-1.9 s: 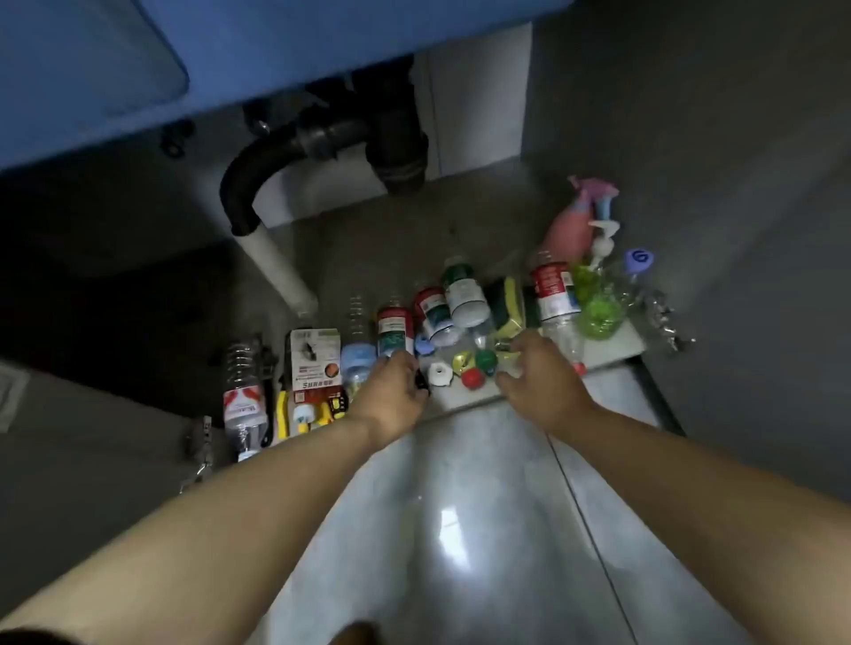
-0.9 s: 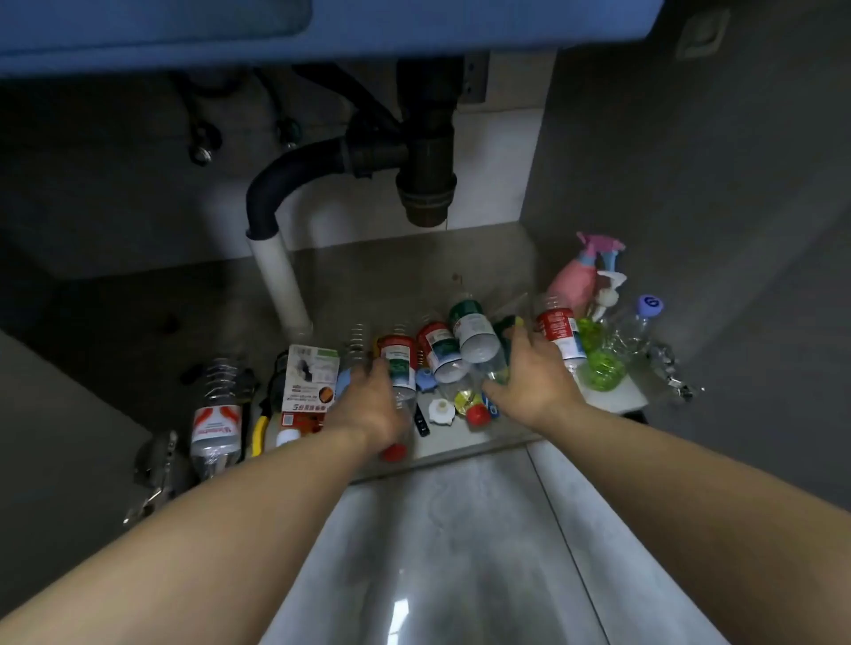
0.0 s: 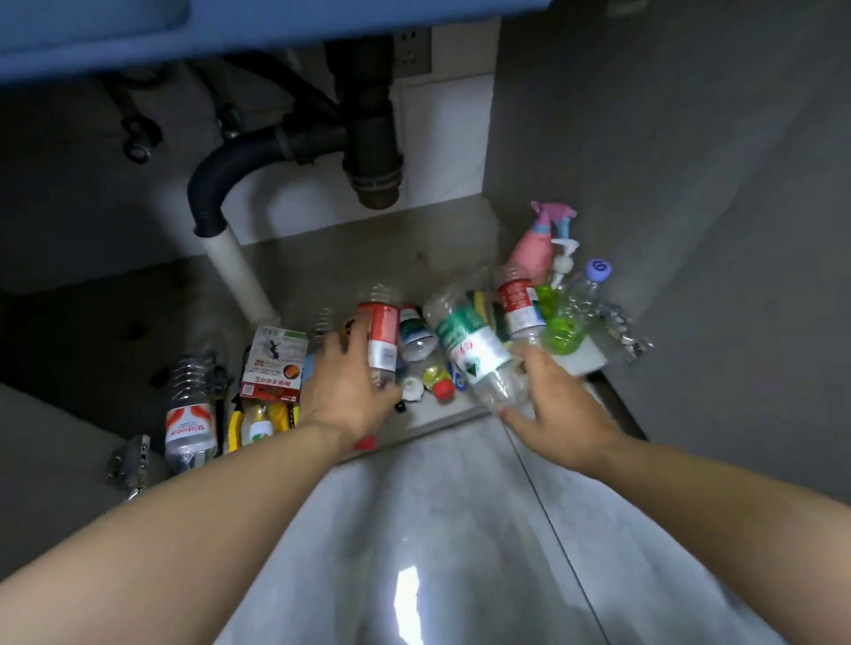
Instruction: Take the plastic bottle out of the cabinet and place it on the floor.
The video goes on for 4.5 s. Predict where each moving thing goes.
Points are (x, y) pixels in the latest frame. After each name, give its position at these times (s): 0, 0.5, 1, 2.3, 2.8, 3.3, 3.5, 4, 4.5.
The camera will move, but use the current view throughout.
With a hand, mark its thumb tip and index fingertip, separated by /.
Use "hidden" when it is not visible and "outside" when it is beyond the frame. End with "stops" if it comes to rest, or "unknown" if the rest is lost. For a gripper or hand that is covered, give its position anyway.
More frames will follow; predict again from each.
red-label water bottle with red cap: (380, 348) (533, 500) (525, 481) (590, 424) (594, 436) stops
green-and-white-label water bottle: (476, 351) (625, 488) (608, 426) (613, 411) stops
red-label water bottle with red cap: (419, 340) (419, 340) (419, 340) (419, 340) (413, 335) (413, 333) (415, 338) (514, 476) (522, 475)
red-label water bottle with red cap: (523, 311) (523, 311) (523, 311) (523, 311) (521, 312) (526, 316) (542, 338) (576, 475) (563, 436)
left hand: (399, 382)/(365, 315) (556, 529)/(556, 432) (539, 496)/(538, 450) (466, 417)/(483, 412) (428, 338)/(389, 327) (424, 340)/(396, 319) (431, 348)/(403, 325) (504, 495)/(524, 439) (529, 485)/(509, 441)
right hand: (491, 398)/(507, 348) (638, 541)/(655, 499) (631, 508)/(611, 454) (589, 472)/(580, 435) (521, 356)/(556, 350) (528, 360)/(553, 360) (543, 387)/(559, 377) (591, 515)/(611, 490) (590, 487)/(604, 460)

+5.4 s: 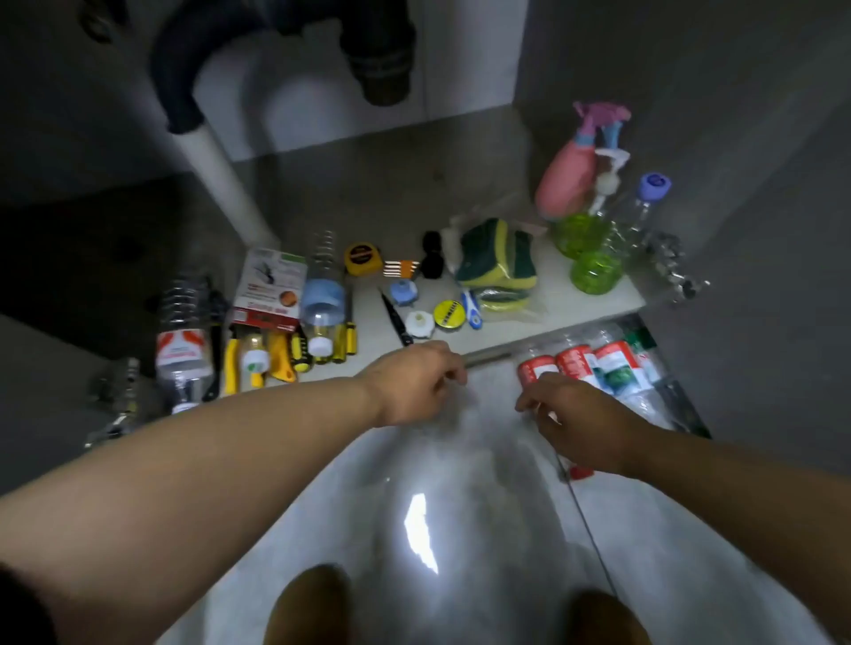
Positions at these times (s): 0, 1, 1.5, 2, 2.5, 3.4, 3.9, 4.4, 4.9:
blue-label water bottle: (323, 295) (344, 280) (523, 434) (528, 430) (525, 429) (520, 427) (498, 437) stops
dark-green-label water bottle: hidden (201, 284) (318, 261) (524, 365) (551, 408) (624, 381) (637, 411) stops
red-and-white-label bottle with white cap: (185, 346) (185, 346) (185, 346) (185, 346) (185, 346) (185, 346) (185, 346) (186, 325) (364, 299)
left hand: (437, 382)/(460, 375) (254, 344)/(222, 319) (338, 342)/(313, 279) (471, 427)/(473, 354) (528, 487)/(516, 425) (518, 455)/(530, 426) (333, 354)/(341, 331) (210, 336)/(162, 318) (338, 291)/(334, 291)
right hand: (539, 415)/(517, 405) (331, 325)/(355, 303) (555, 515)/(549, 449) (537, 475)/(563, 429) (546, 415)/(516, 433) (634, 436)/(653, 381) (507, 392)/(490, 377) (362, 380)/(349, 377) (348, 319)/(373, 292)

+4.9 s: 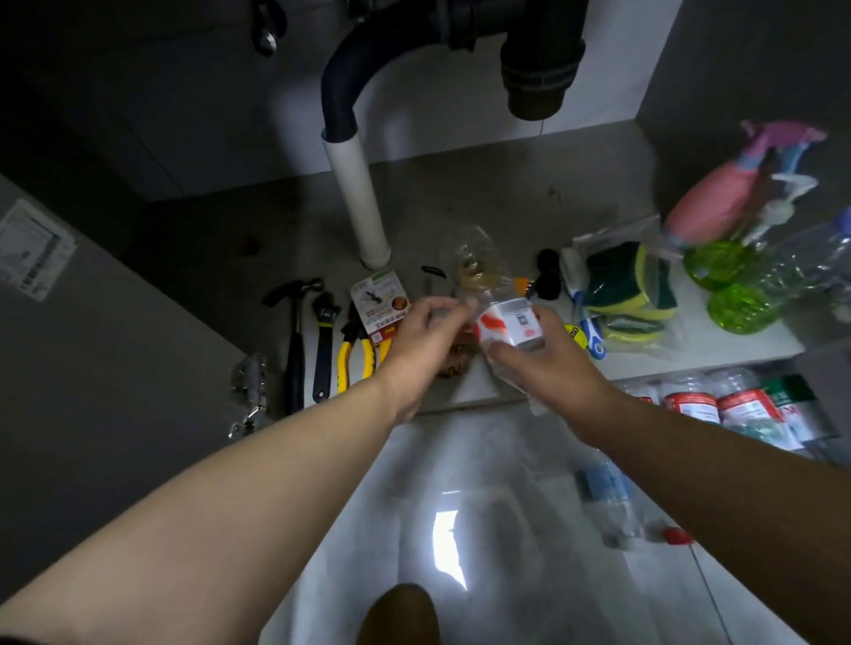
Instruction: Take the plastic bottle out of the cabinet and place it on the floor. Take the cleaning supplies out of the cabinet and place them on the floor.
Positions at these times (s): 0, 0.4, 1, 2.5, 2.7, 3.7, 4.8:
red-and-white-label bottle with white cap: (505, 319) (550, 356) (565, 388) (743, 468) stops
white-and-red product card: (382, 305) (387, 298) (443, 278) (717, 463) (672, 449) (646, 432) (646, 432)
purple-capped bottle of green liquid: (781, 278) (781, 278) (781, 278) (781, 278) (781, 278) (781, 278) (644, 286)
left hand: (476, 307)/(465, 306) (406, 309)/(347, 291) (430, 292)/(428, 282) (643, 460)/(637, 457) (609, 455)/(595, 435) (686, 363)/(704, 357) (723, 270)/(664, 256)
right hand: (485, 338)/(507, 311) (542, 369)/(548, 352) (560, 405)/(564, 384) (746, 461)/(745, 463) (700, 450)/(706, 449) (798, 361)/(815, 314) (789, 204)/(814, 157)

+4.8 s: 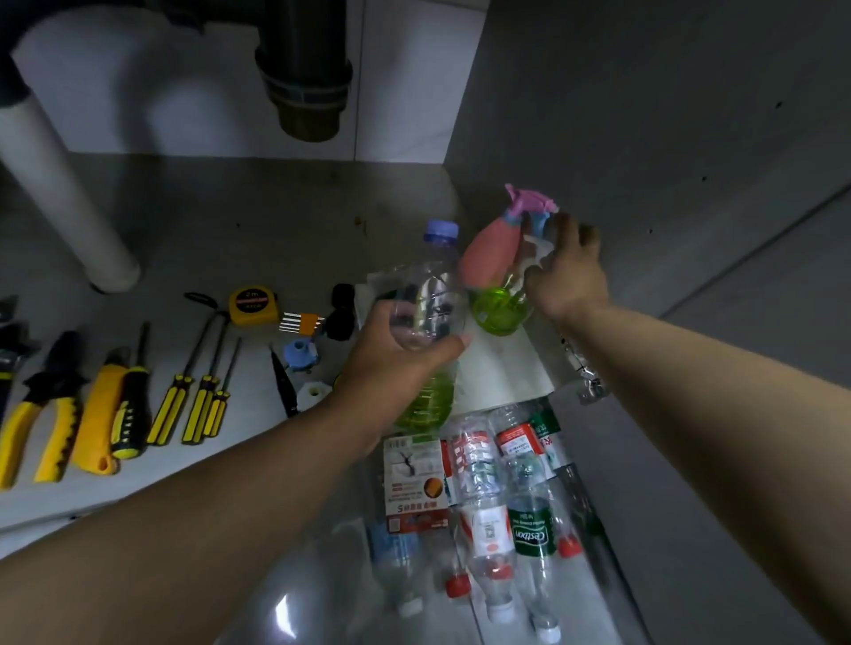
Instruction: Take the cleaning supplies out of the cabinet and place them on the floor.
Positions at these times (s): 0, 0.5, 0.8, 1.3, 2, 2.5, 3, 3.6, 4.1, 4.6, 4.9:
purple-capped bottle of green liquid: (429, 330) (415, 324) (463, 384) (545, 552) (536, 591) outside outside outside outside stops
pump bottle of green soap: (505, 295) (508, 311) (555, 420) outside (582, 591) stops
left hand: (468, 328)/(424, 308) (447, 311)/(413, 309) (530, 425)/(481, 378) outside/(621, 569) outside/(577, 590) outside outside/(608, 630) outside/(615, 635) (418, 419)/(448, 356) (413, 389)/(433, 342) (417, 388)/(435, 339)
right hand: (532, 264)/(550, 226) (537, 273)/(542, 286) (646, 373)/(675, 408) outside outside/(671, 631) outside outside outside (536, 447)/(534, 407) (532, 233)/(530, 193) (532, 223)/(545, 227)

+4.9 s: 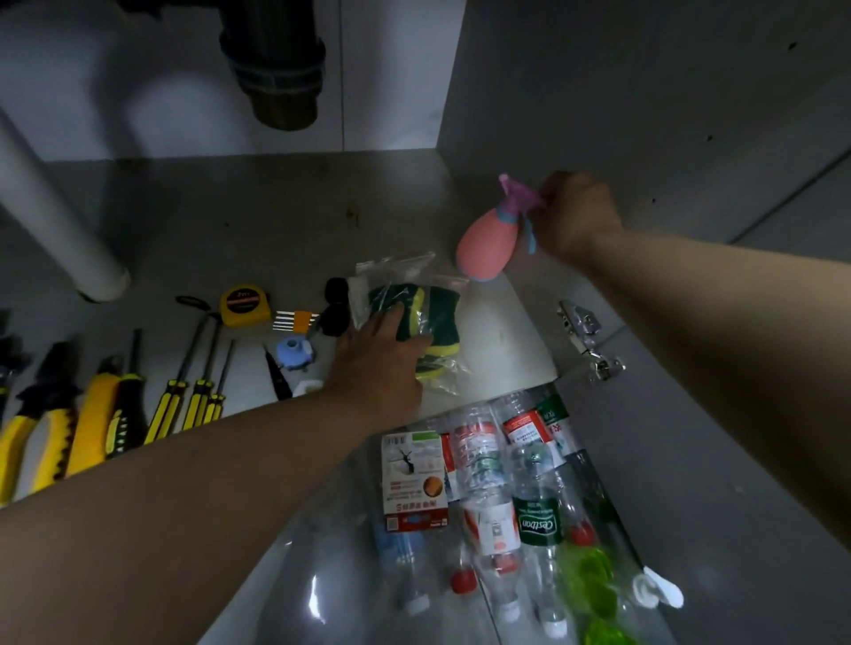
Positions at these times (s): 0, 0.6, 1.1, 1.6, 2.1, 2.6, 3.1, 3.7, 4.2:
pink spray bottle: (491, 239) (543, 384) outside outside outside stops
bagged green-and-yellow sponges: (418, 323) (418, 323) (418, 323) (418, 323) (418, 323) (418, 323) (428, 336) (459, 333) (492, 402)
left hand: (415, 381)/(432, 329) (603, 530)/(551, 378) outside outside outside/(523, 636) (403, 499)/(409, 465) (401, 370)/(386, 312) (435, 330)/(432, 331) (530, 435)/(499, 400)
right hand: (527, 201)/(542, 204) (769, 370)/(764, 384) outside outside outside (510, 518)/(510, 481) (454, 348)/(456, 368) (470, 369)/(463, 359) (528, 498)/(499, 424)

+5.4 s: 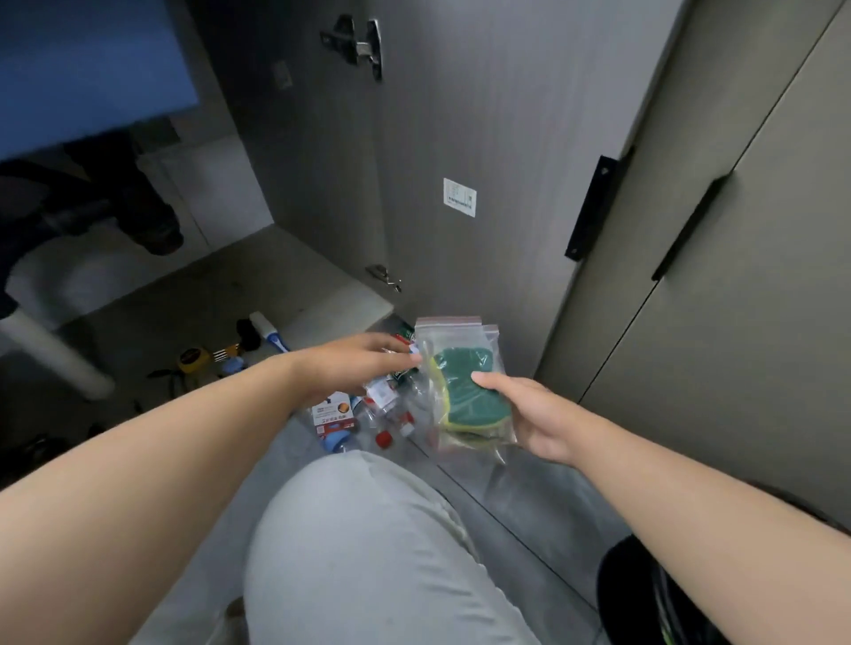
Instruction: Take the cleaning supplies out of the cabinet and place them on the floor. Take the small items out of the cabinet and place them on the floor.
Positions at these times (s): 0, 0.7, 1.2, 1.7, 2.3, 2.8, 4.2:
bagged green-and-yellow sponges: (465, 386) (506, 464) (510, 466) (494, 459) stops
small round blue tape measure: (231, 366) (231, 366) (231, 366) (231, 366) (231, 366) (241, 366) (344, 461)
small round white tape measure: (252, 379) (252, 379) (252, 379) (252, 379) (252, 379) (252, 382) (374, 458)
left hand: (424, 355)/(418, 353) (384, 416)/(390, 411) (378, 413)/(385, 406) (254, 403)/(263, 397) (229, 394)/(232, 353) (232, 376)/(237, 356) (345, 460)/(343, 453)
right hand: (472, 383)/(461, 391) (507, 456)/(526, 469) (506, 446)/(519, 453) (356, 386)/(364, 391) (274, 380)/(261, 359) (252, 372)/(246, 368) (379, 458)/(373, 443)

